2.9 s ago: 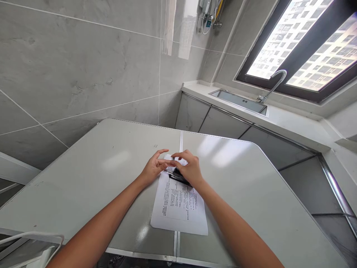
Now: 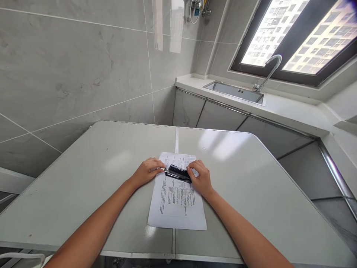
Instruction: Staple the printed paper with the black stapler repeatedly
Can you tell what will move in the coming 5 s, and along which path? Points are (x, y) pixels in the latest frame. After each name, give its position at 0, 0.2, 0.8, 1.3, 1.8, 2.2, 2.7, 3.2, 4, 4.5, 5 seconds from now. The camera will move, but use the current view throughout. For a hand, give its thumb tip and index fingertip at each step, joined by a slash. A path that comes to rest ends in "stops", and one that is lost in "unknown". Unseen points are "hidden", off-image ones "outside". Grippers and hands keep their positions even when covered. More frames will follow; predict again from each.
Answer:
black stapler with orange button: (178, 173) (179, 173) (177, 172) (177, 182) (190, 168) (211, 162) (202, 171) (196, 171) (193, 171) (199, 169) (187, 161)
printed white paper: (177, 190) (177, 190) (177, 190) (177, 190) (178, 188) (177, 184) (176, 184) (177, 186) (178, 185) (178, 185) (214, 198)
left hand: (164, 170)/(167, 168) (165, 170)/(168, 169) (161, 171)/(166, 170) (169, 177)/(168, 177) (171, 175)/(173, 170) (174, 184)/(179, 170) (175, 187)/(183, 175) (177, 189)/(186, 179) (176, 190)/(186, 179) (175, 189)/(185, 179) (151, 151)/(145, 162)
right hand: (189, 167)/(188, 172) (189, 168)/(190, 174) (178, 177)/(176, 166) (178, 186)/(174, 177) (190, 172)/(189, 163) (209, 164)/(209, 157) (199, 174)/(193, 165) (196, 172)/(188, 166) (194, 172)/(185, 167) (202, 171)/(194, 162) (190, 166)/(189, 161)

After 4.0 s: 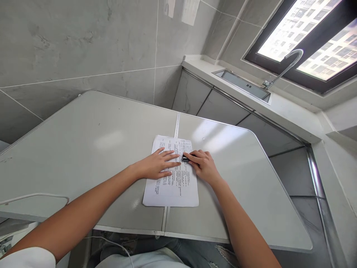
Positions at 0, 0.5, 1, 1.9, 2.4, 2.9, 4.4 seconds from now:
black stapler with orange button: (189, 159) (195, 157) (185, 148) (204, 171) (135, 161) stops
printed white paper: (171, 170) (171, 170) (205, 185) (205, 185) (205, 185) (205, 185) (156, 185)
left hand: (171, 174)/(183, 165) (170, 174)/(181, 165) (150, 132)/(141, 143) (140, 125)/(132, 137) (135, 123)/(138, 121) (132, 122)/(137, 125) (120, 117)/(116, 131)
right hand: (191, 160)/(183, 154) (199, 160)/(192, 150) (189, 154)/(188, 149) (213, 169)/(211, 158) (223, 151)/(224, 155) (223, 150)/(225, 155) (144, 155)/(141, 144)

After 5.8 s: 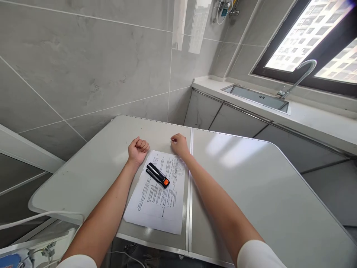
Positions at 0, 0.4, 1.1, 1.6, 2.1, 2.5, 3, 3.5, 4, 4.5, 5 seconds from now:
left hand: (141, 137)/(136, 148) (140, 137)/(136, 148) (141, 137)/(136, 147) (150, 140)/(142, 149) (151, 140)/(146, 147) (151, 138)/(145, 148) (151, 141)/(146, 148) (150, 144)/(147, 150) (150, 140)/(144, 150) (153, 140)/(150, 150) (153, 140)/(153, 145)
right hand: (175, 143)/(170, 141) (179, 143)/(178, 141) (252, 167)/(255, 172) (246, 167)/(256, 175) stops

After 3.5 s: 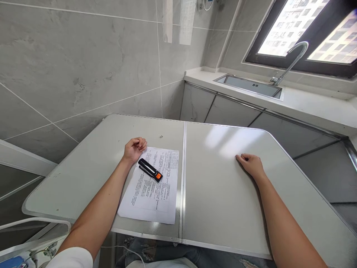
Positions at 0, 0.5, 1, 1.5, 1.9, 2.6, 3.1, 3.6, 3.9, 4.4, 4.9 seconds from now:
black stapler with orange button: (150, 170) (150, 170) (150, 170) (150, 170) (150, 170) (150, 170) (150, 170) (150, 170) (150, 170) (176, 165) (178, 162)
printed white paper: (153, 183) (153, 183) (153, 183) (153, 183) (152, 184) (153, 181) (159, 181) (181, 182) stops
left hand: (140, 141)/(138, 147) (139, 137)/(135, 147) (142, 136)/(140, 147) (143, 137)/(144, 142) (156, 148)/(157, 147) (153, 144)/(152, 147) (154, 145)/(156, 142) (156, 149)/(159, 149) (156, 161)/(163, 160) (168, 174)/(168, 163) (170, 167)/(170, 161)
right hand: (237, 156)/(248, 163) (238, 156)/(248, 163) (237, 157)/(247, 163) (237, 157)/(247, 163) (231, 152)/(235, 162) (171, 168)/(176, 165) (178, 168)/(171, 169) (200, 169)/(193, 170) (199, 165)/(194, 164) (180, 168)/(177, 163) (182, 162)/(177, 156)

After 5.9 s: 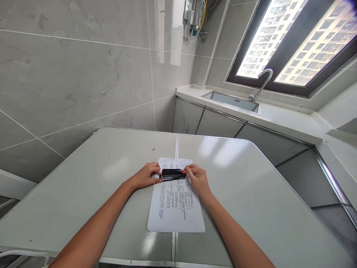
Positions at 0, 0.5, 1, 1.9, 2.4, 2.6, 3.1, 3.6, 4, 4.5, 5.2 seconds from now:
left hand: (162, 180)/(159, 178) (162, 181)/(159, 178) (157, 159)/(164, 161) (156, 163)/(162, 163) (169, 183)/(173, 175) (172, 185)/(175, 175) (151, 155)/(153, 150) (151, 157)/(154, 159) (153, 158)/(151, 154) (165, 174)/(165, 172) (165, 174)/(167, 170)
right hand: (187, 167)/(182, 174) (172, 178)/(171, 167) (172, 179)/(163, 178) (177, 175)/(176, 167) (173, 182)/(167, 181) (173, 182)/(167, 182) (201, 155)/(204, 158) (199, 151)/(200, 152) (202, 156)/(201, 157) (176, 177)/(176, 167) (178, 175)/(177, 169)

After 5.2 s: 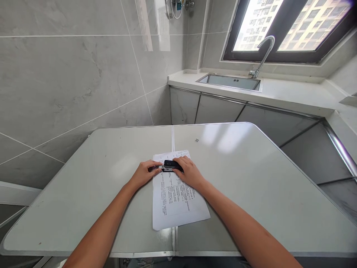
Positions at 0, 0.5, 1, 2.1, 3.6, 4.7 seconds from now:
black stapler with orange button: (172, 166) (175, 170) (180, 161) (192, 169) (209, 158) (199, 170)
printed white paper: (177, 189) (177, 189) (177, 189) (178, 188) (176, 187) (210, 192)
left hand: (161, 169)/(163, 164) (156, 172)/(160, 174) (161, 168)/(163, 165) (173, 187)/(184, 178) (172, 187)/(181, 178) (138, 162)/(135, 158)
right hand: (175, 168)/(172, 162) (175, 171)/(173, 166) (181, 164)/(179, 159) (195, 171)/(186, 164) (212, 160)/(207, 153) (201, 174)/(198, 166)

